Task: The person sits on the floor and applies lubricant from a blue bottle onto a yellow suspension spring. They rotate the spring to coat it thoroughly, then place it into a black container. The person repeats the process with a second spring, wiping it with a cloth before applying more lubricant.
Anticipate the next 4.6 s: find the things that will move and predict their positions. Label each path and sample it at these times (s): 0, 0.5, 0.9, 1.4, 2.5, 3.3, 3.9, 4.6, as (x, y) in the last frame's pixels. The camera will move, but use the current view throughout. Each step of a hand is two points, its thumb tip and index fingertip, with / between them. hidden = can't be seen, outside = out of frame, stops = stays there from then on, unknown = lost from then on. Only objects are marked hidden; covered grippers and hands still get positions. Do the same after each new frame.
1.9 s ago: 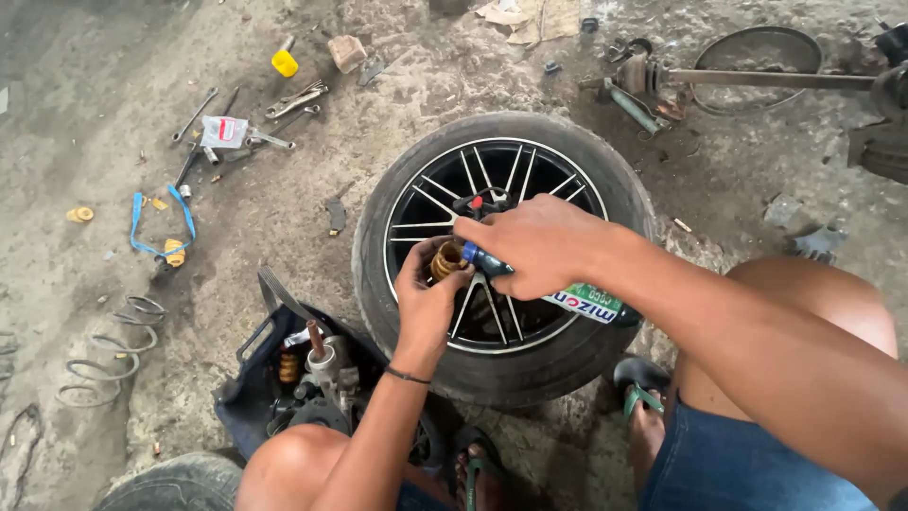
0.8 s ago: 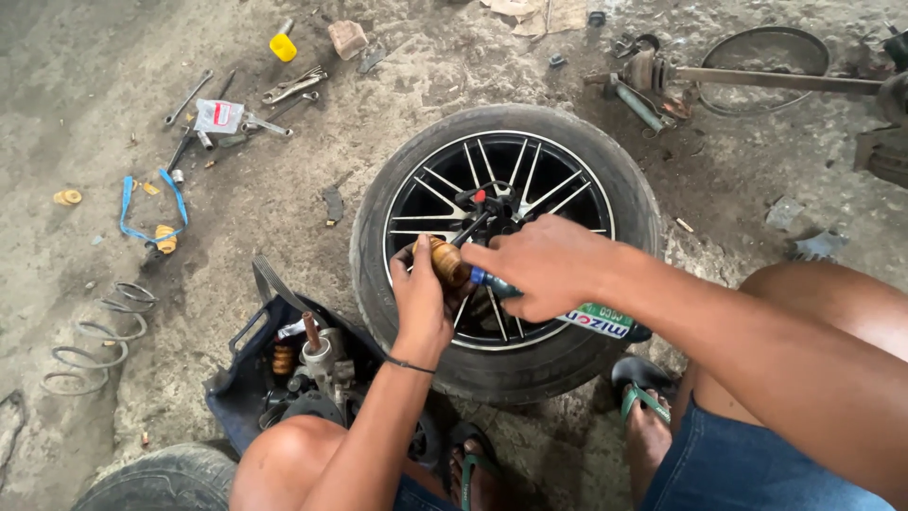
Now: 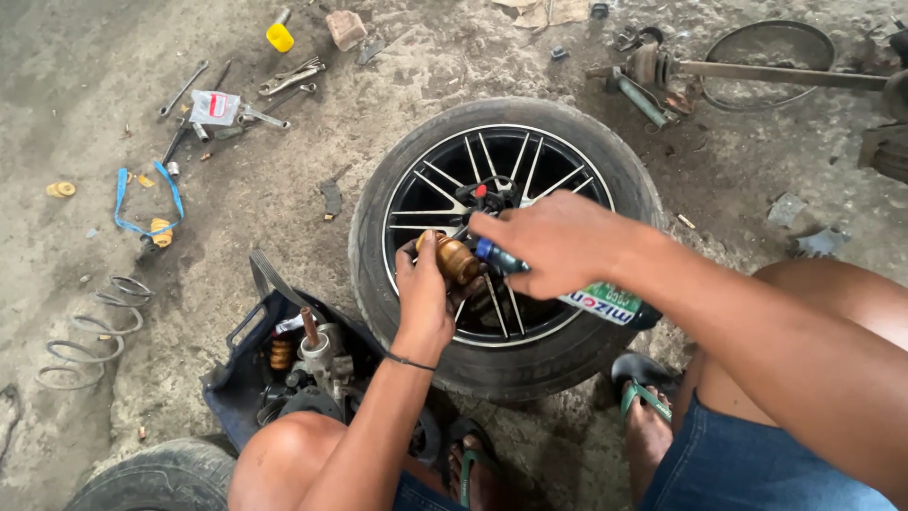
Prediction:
blue-capped Mizone plastic bottle: (567, 284) (577, 273) (575, 281) (571, 285) (568, 276) (563, 259) (563, 278) (565, 287)
yellow ribbed suspension bump stop: (453, 258) (454, 243) (463, 245) (458, 248) (465, 245) (452, 237) (453, 235) (457, 241)
left hand: (430, 228)/(428, 238) (476, 245)/(449, 222) (480, 258)/(458, 216) (445, 237)/(441, 223) (452, 225)/(455, 230) (433, 224)/(443, 234) (430, 218)/(443, 234) (433, 220)/(442, 227)
right hand: (515, 286)/(486, 241) (515, 273)/(485, 210) (517, 281)/(488, 223) (513, 292)/(485, 237) (509, 285)/(481, 224) (505, 264)/(488, 211) (507, 287)/(480, 231) (508, 293)/(479, 240)

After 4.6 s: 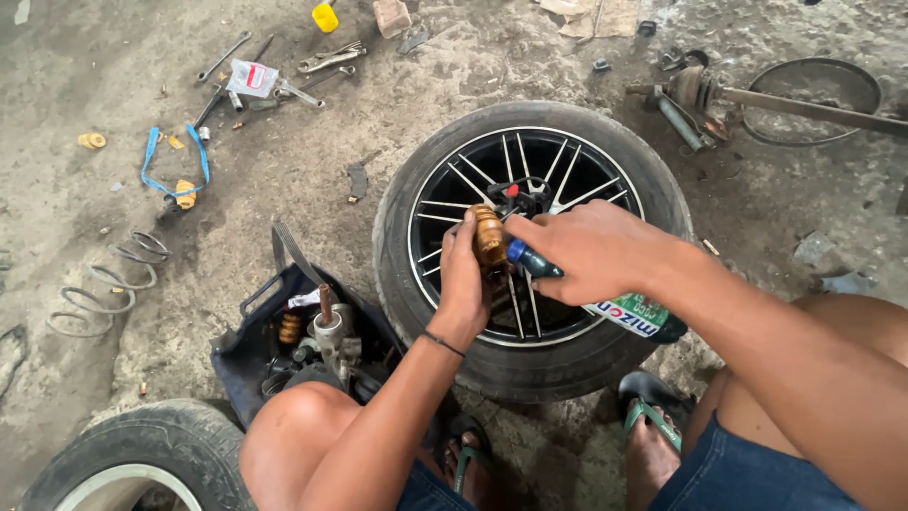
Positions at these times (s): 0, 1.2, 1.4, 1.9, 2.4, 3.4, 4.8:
blue-capped Mizone plastic bottle: (597, 292) (603, 288) (605, 283) (614, 266) (609, 276) (610, 271) (599, 290)
left hand: (469, 211)/(473, 220) (474, 211)/(461, 236) (471, 215)/(465, 234) (487, 213)/(472, 226) (511, 219)/(482, 214) (511, 228)/(471, 216) (526, 246)/(486, 219)
right hand: (539, 291)/(516, 235) (545, 283)/(517, 225) (546, 282)/(524, 223) (556, 265)/(541, 211) (550, 279)/(536, 226) (549, 271)/(534, 216) (541, 294)/(525, 239)

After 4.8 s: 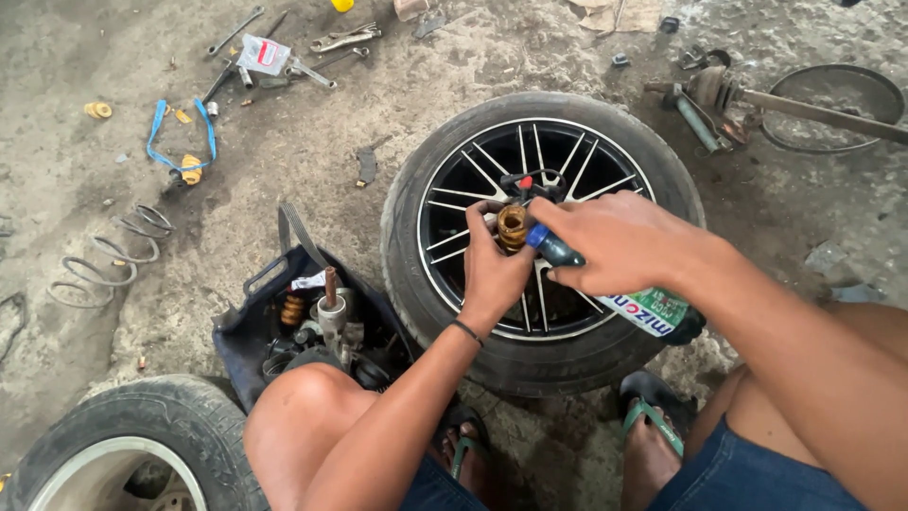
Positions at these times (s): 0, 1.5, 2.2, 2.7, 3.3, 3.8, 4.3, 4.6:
blue-capped Mizone plastic bottle: (614, 284) (613, 282) (617, 281) (620, 277) (619, 279) (620, 281) (621, 275) (620, 256)
yellow ribbed suspension bump stop: (514, 226) (504, 228) (514, 219) (514, 220) (515, 232) (513, 231) (518, 218) (533, 215)
left hand: (540, 236)/(500, 208) (501, 205)/(485, 215) (532, 220)/(494, 217) (531, 221)/(505, 214) (541, 244)/(521, 209) (536, 247)/(521, 206) (547, 241)/(511, 204) (563, 227)/(528, 194)
right hand: (554, 285)/(541, 229) (555, 283)/(536, 225) (556, 278)/(540, 222) (560, 274)/(542, 214) (558, 275)/(540, 215) (562, 280)/(542, 220) (562, 269)/(553, 217) (570, 257)/(569, 205)

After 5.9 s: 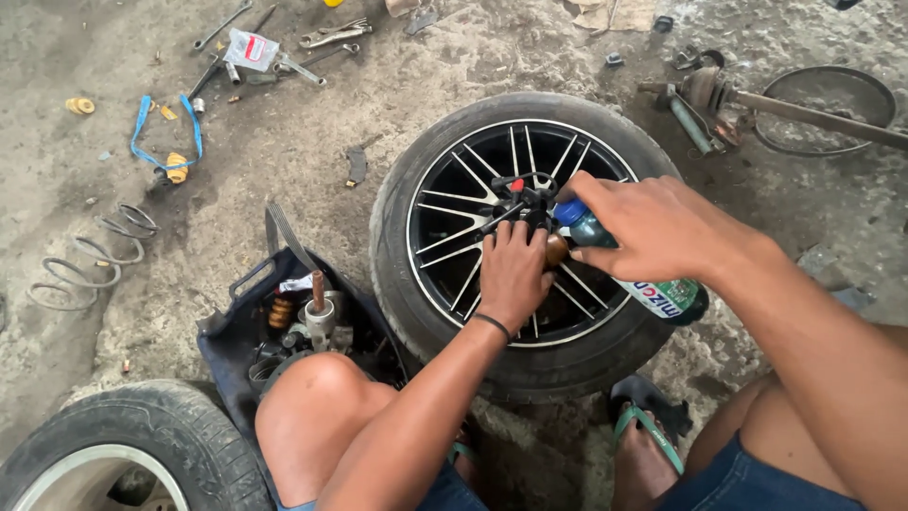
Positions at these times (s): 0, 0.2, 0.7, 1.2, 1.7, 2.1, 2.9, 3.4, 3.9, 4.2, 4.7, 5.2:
blue-capped Mizone plastic bottle: (633, 261) (633, 260) (612, 260) (544, 283) (460, 336) (409, 374) (376, 403) (375, 421) (373, 432) (354, 450) (449, 440) (581, 397)
thin black coil springs: hidden hidden hidden (345, 436) (345, 436) (345, 436) (365, 416) (370, 405) (333, 424) (341, 416) (337, 468) (472, 373)
left hand: (549, 280)/(540, 240) (553, 278)/(542, 236) (534, 232)/(532, 225) (478, 248)/(473, 224) (405, 314)/(398, 287) (353, 370)/(346, 345) (370, 397)/(372, 384) (364, 385)/(378, 383) (333, 398)/(336, 379) (350, 383)/(359, 364) (346, 415)/(361, 401) (521, 343)/(521, 327)
right hand: (579, 260)/(583, 211) (577, 255)/(583, 203) (560, 259)/(566, 209) (499, 293)/(494, 232) (424, 351)/(402, 289) (372, 391)/(349, 332) (345, 416)/(324, 353) (345, 436)/(323, 372) (341, 448)/(317, 384) (325, 468)/(283, 378) (391, 443)/(354, 338) (532, 389)/(543, 298)

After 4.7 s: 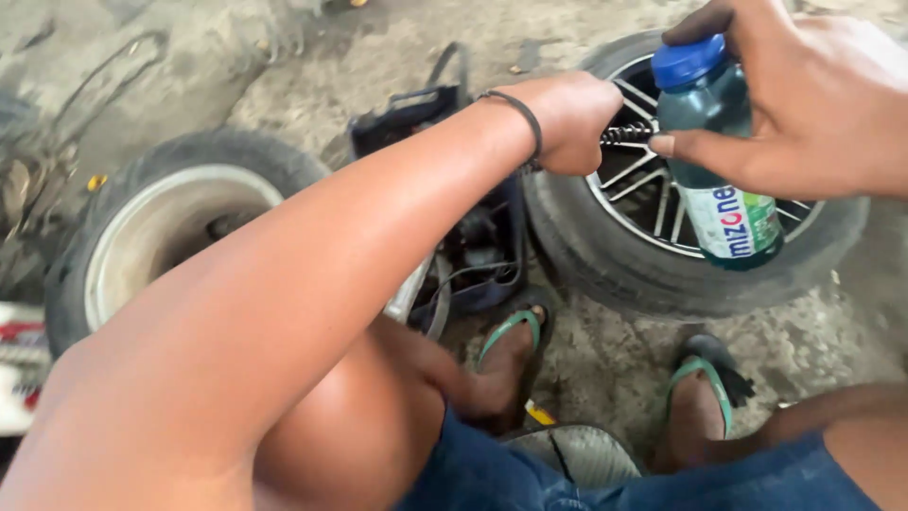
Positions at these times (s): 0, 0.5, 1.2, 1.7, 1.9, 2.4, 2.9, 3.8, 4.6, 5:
blue-capped Mizone plastic bottle: (718, 156) (825, 190) (833, 208) (798, 233) (788, 232) (802, 217) (806, 205) (830, 180) (825, 196) (831, 192)
thin black coil springs: (610, 138) (695, 163) (759, 167) (715, 148) (707, 140) (704, 158) (711, 159) (713, 146) (710, 157) (709, 145)
left hand: (581, 141)/(583, 147) (733, 171)/(725, 169) (793, 160)/(771, 178) (773, 131)/(772, 138) (802, 115)/(754, 149) (792, 100)/(750, 137) (776, 114)/(753, 133) (787, 115)/(781, 108) (770, 133)/(765, 128) (776, 134)/(777, 124)
right hand: (661, 141)/(689, 30) (778, 171)/(840, 91) (808, 182)/(867, 123) (794, 205)/(833, 157) (784, 204)/(817, 157) (770, 196)/(802, 135) (762, 174)/(789, 118) (785, 154)/(811, 93) (774, 175)/(790, 117) (780, 168)/(799, 110)

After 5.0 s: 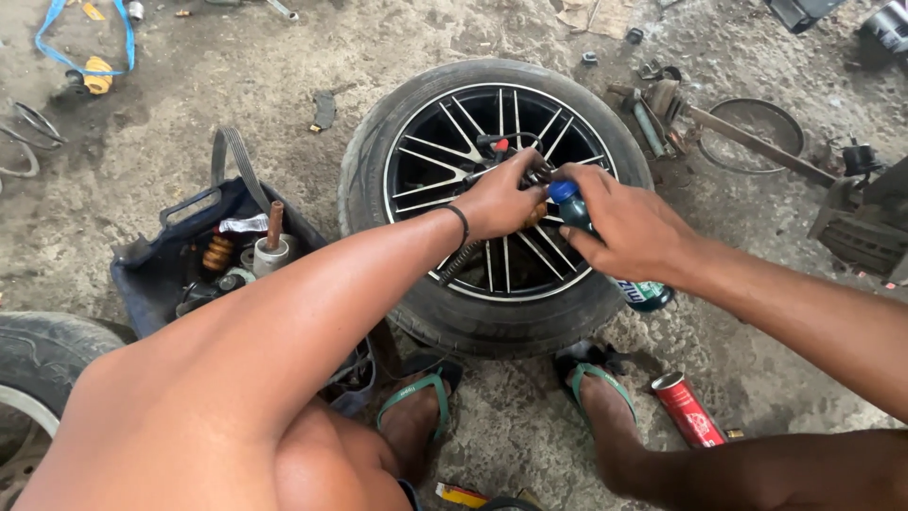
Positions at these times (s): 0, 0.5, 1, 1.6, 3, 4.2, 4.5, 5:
thin black coil springs: (494, 227) (498, 227) (500, 234) (488, 223) (500, 228) (509, 230) (503, 224) (519, 224)

